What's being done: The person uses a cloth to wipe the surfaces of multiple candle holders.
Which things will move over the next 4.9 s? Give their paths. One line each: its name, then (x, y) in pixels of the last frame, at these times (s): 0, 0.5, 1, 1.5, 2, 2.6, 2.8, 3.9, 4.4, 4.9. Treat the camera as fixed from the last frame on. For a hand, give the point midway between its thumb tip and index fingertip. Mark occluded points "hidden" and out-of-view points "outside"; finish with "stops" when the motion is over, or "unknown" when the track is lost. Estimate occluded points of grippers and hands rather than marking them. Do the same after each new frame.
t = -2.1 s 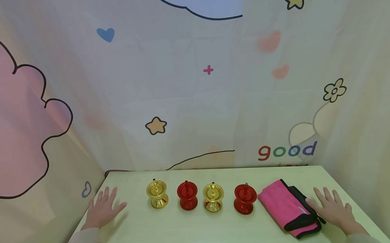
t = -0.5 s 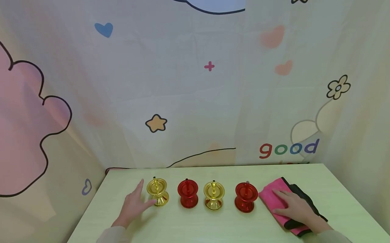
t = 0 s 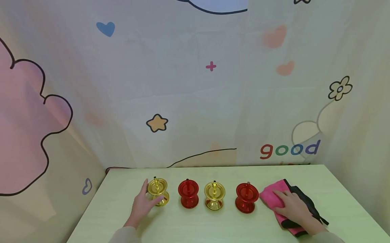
gold candle holder: (158, 191) (159, 191) (159, 193) (160, 192) (173, 198) (192, 207) (196, 210) (198, 211) (201, 209) (204, 208)
pink cloth with black trim: (291, 207) (292, 206) (302, 202) (296, 196) (274, 199) (244, 201) (237, 202) (227, 215) (230, 224) (238, 228)
left hand: (160, 182) (163, 181) (165, 182) (168, 182) (181, 193) (197, 202) (201, 204) (205, 199) (208, 194) (213, 201)
right hand: (270, 195) (275, 191) (290, 182) (283, 175) (261, 178) (232, 183) (223, 185) (211, 199) (210, 199) (216, 203)

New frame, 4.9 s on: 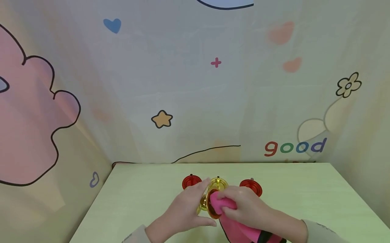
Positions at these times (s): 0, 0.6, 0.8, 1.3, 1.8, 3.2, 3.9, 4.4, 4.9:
gold candle holder: (207, 202) (209, 206) (209, 207) (207, 205) (208, 202) (207, 198) (206, 192) (204, 193) (201, 191)
pink cloth with black trim: (241, 223) (239, 225) (238, 224) (240, 222) (243, 219) (241, 214) (240, 205) (234, 206) (227, 210)
left hand: (216, 196) (218, 199) (217, 199) (218, 199) (218, 195) (216, 192) (212, 184) (212, 183) (209, 183)
right hand: (219, 198) (220, 201) (219, 201) (219, 198) (221, 196) (220, 185) (224, 178) (216, 187) (213, 186)

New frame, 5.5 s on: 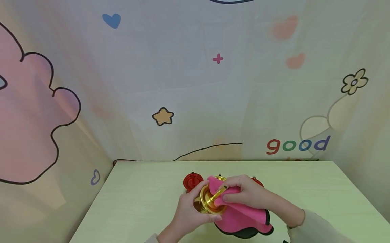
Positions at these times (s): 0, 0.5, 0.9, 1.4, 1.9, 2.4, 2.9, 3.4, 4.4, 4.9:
gold candle holder: (208, 200) (208, 197) (210, 199) (208, 193) (209, 195) (207, 196) (209, 194) (211, 205) (204, 194) (204, 194)
pink cloth with black trim: (241, 212) (238, 215) (240, 215) (234, 215) (236, 215) (235, 218) (233, 214) (239, 217) (231, 211) (230, 216)
left hand: (216, 190) (214, 187) (211, 183) (215, 185) (211, 183) (215, 188) (209, 183) (217, 193) (203, 180) (204, 181)
right hand: (220, 192) (221, 189) (223, 189) (221, 188) (222, 186) (219, 191) (220, 184) (222, 190) (223, 191) (217, 200)

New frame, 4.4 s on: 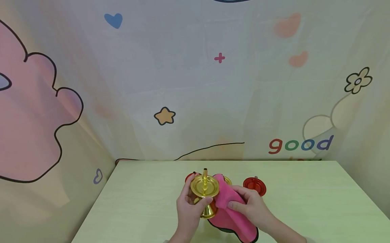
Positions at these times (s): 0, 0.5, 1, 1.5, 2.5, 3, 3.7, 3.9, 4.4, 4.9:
gold candle holder: (205, 193) (206, 193) (210, 200) (213, 203) (213, 200) (211, 194) (213, 198) (213, 195) (216, 202) (214, 192)
pink cloth with black trim: (232, 211) (231, 216) (235, 214) (239, 216) (238, 214) (235, 211) (239, 212) (238, 210) (242, 213) (240, 210)
left hand: (205, 179) (205, 180) (209, 183) (209, 187) (206, 180) (207, 177) (210, 178) (210, 180) (212, 185) (215, 182)
right hand: (224, 191) (219, 200) (221, 194) (226, 195) (227, 193) (225, 190) (229, 191) (228, 189) (231, 193) (229, 189)

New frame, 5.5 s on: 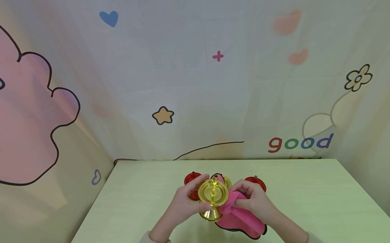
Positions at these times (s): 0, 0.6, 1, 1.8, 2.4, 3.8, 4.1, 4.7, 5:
gold candle holder: (213, 198) (209, 193) (207, 203) (183, 185) (164, 177) (161, 183) stops
pink cloth with black trim: (239, 213) (235, 212) (236, 216) (244, 212) (250, 215) (254, 219) stops
left hand: (211, 184) (211, 181) (210, 187) (186, 174) (168, 167) (163, 174) (175, 175) (196, 176) (198, 176)
right hand: (229, 191) (224, 192) (225, 195) (236, 192) (240, 197) (245, 200) stops

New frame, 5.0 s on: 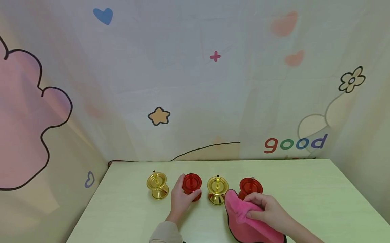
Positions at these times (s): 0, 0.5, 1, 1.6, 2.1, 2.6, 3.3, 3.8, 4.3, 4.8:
red candle holder: (192, 186) (194, 187) (200, 196) (209, 203) (206, 203) (208, 204) (209, 206) (210, 205) (213, 204) (212, 202)
pink cloth with black trim: (251, 221) (253, 218) (249, 204) (239, 202) (236, 213) (240, 218) (232, 196) (233, 205) (244, 223) (242, 222)
left hand: (194, 177) (197, 178) (204, 187) (212, 191) (213, 191) (216, 195) stops
right hand: (242, 202) (245, 199) (242, 182) (222, 180) (218, 187) (226, 192) (223, 196) (219, 202) (219, 199) (218, 196)

